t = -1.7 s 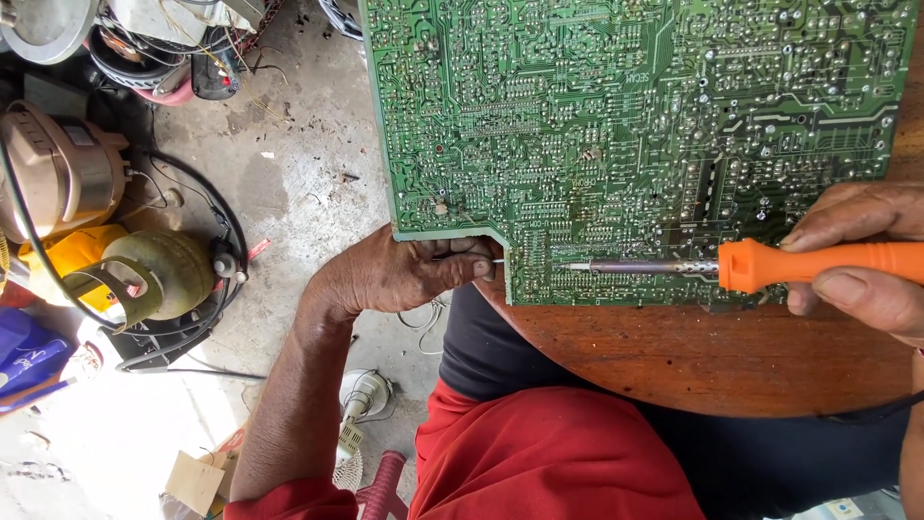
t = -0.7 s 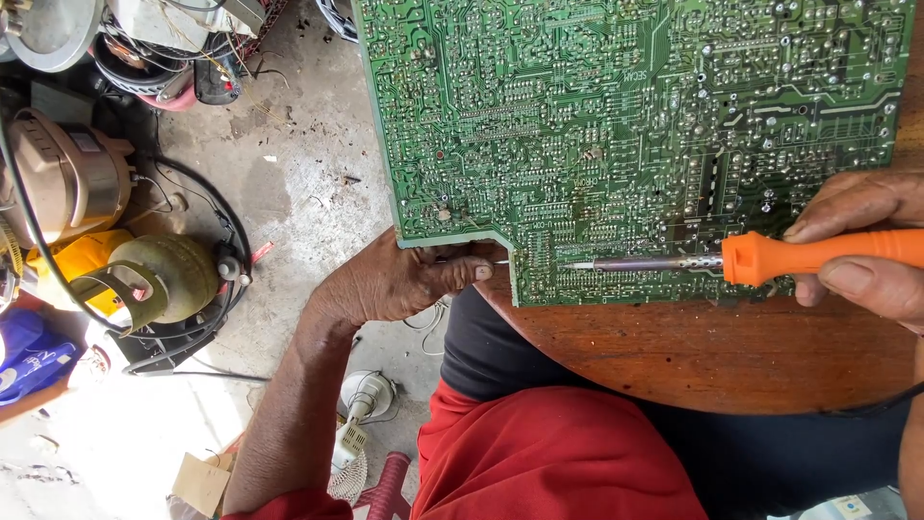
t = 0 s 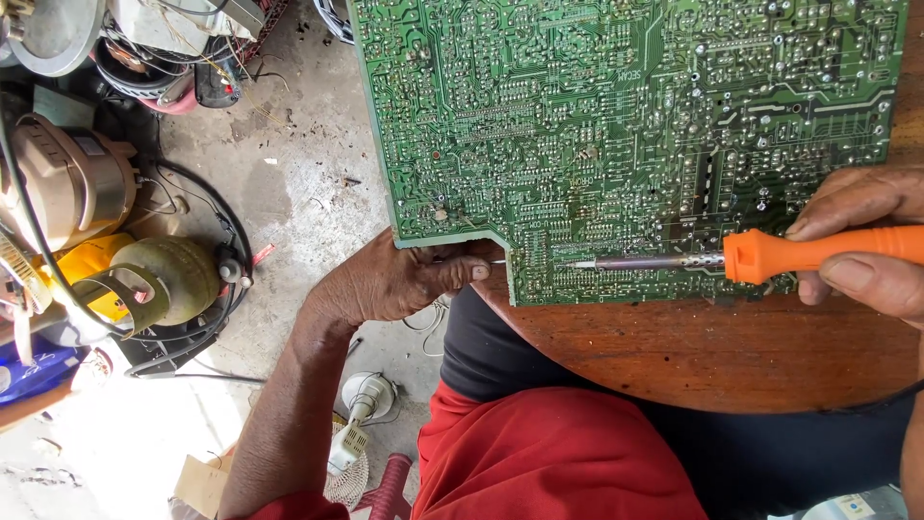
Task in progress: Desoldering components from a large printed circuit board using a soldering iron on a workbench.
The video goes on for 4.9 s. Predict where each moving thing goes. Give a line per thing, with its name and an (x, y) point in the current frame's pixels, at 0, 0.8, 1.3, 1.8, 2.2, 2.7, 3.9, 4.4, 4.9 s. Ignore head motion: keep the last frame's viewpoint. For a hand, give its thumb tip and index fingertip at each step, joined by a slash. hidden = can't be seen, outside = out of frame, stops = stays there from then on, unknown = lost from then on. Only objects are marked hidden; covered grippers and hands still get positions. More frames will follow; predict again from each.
orange-handled soldering iron: (751, 257) (756, 256) (768, 256) (777, 298) (731, 345) (713, 341) (731, 337) (728, 324) (737, 321)
right hand: (825, 263)/(792, 223) (830, 264)/(797, 220) (841, 265)/(810, 222) (860, 308)/(824, 302) (782, 394)/(778, 351) (760, 386)/(756, 355) (774, 379)/(774, 348) (774, 364)/(776, 329) (778, 358)/(782, 331)

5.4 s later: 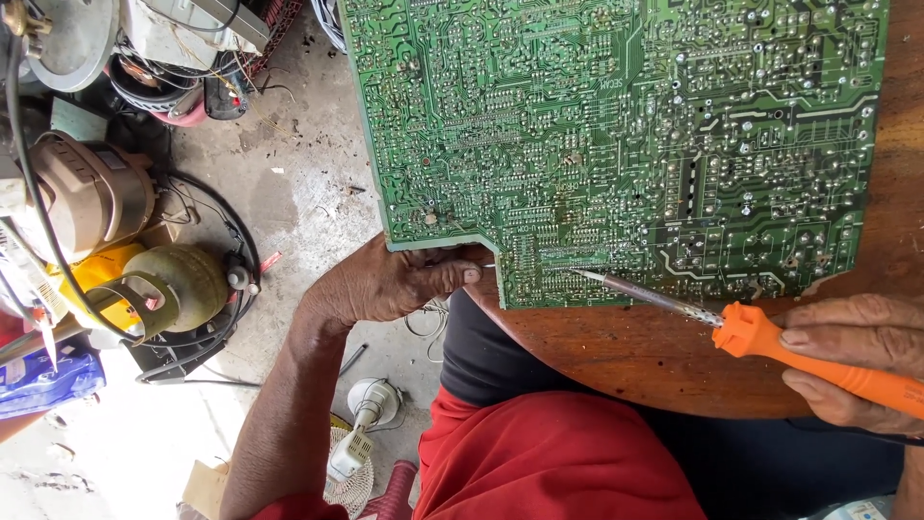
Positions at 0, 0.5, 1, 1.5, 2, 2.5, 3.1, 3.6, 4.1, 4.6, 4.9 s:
orange-handled soldering iron: (745, 329) (737, 342) (727, 333) (727, 333) (701, 365) (688, 378) (707, 366) (682, 378) (686, 390) (677, 394) (662, 397)
right hand: (788, 373)/(787, 333) (783, 382)/(782, 345) (772, 374)/(771, 337) (772, 374)/(770, 339) (740, 425)/(727, 383) (707, 428)/(716, 394) (756, 414)/(754, 406) (697, 430)/(713, 401) (693, 446)/(708, 410) (685, 449)/(697, 417) (668, 454)/(680, 428)

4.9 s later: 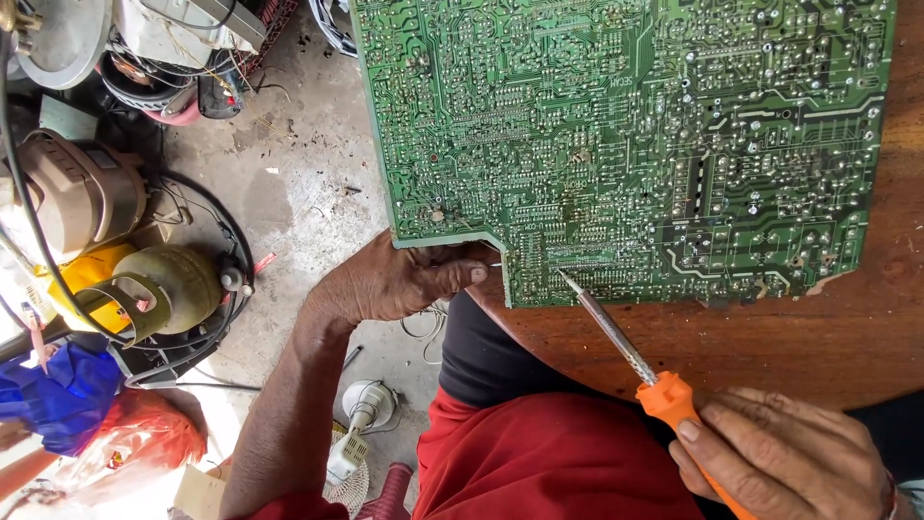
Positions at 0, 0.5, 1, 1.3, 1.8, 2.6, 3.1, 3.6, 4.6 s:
orange-handled soldering iron: (666, 399) (678, 388) (662, 405) (659, 405) (655, 403) (662, 387) (655, 403) (651, 396) (636, 396)
right hand: (672, 457)/(685, 431) (673, 436)/(683, 417) (661, 456)/(673, 435) (657, 455)/(667, 436) (655, 460)/(666, 433) (662, 440)/(682, 418) (653, 453)/(667, 433) (648, 443)/(663, 427) (638, 443)/(657, 420)

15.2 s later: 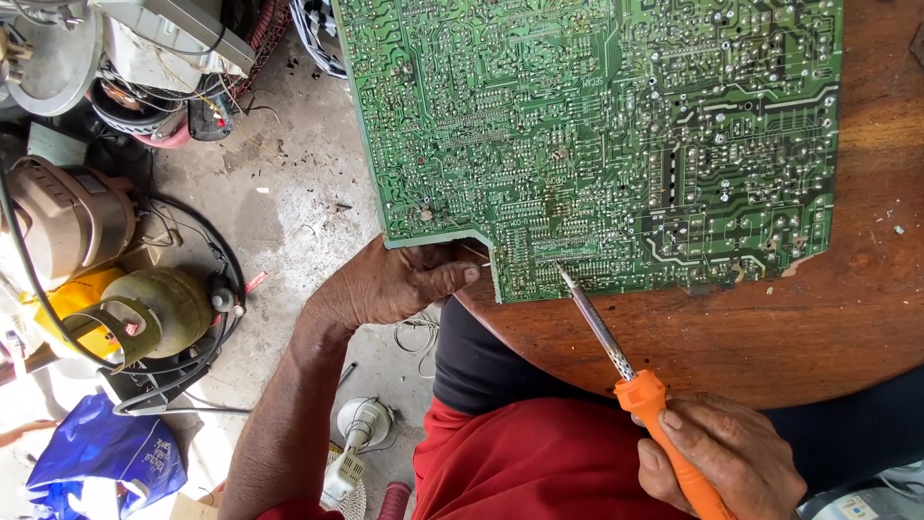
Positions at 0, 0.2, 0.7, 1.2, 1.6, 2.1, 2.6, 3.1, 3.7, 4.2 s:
right hand: (645, 441)/(673, 409) (637, 435)/(665, 408) (636, 435)/(665, 409) (641, 440)/(669, 408) (650, 444)/(673, 407) (625, 439)/(653, 416) (627, 435)/(655, 413) (653, 440)/(666, 439) (636, 441)/(663, 415) (616, 438)/(644, 420)

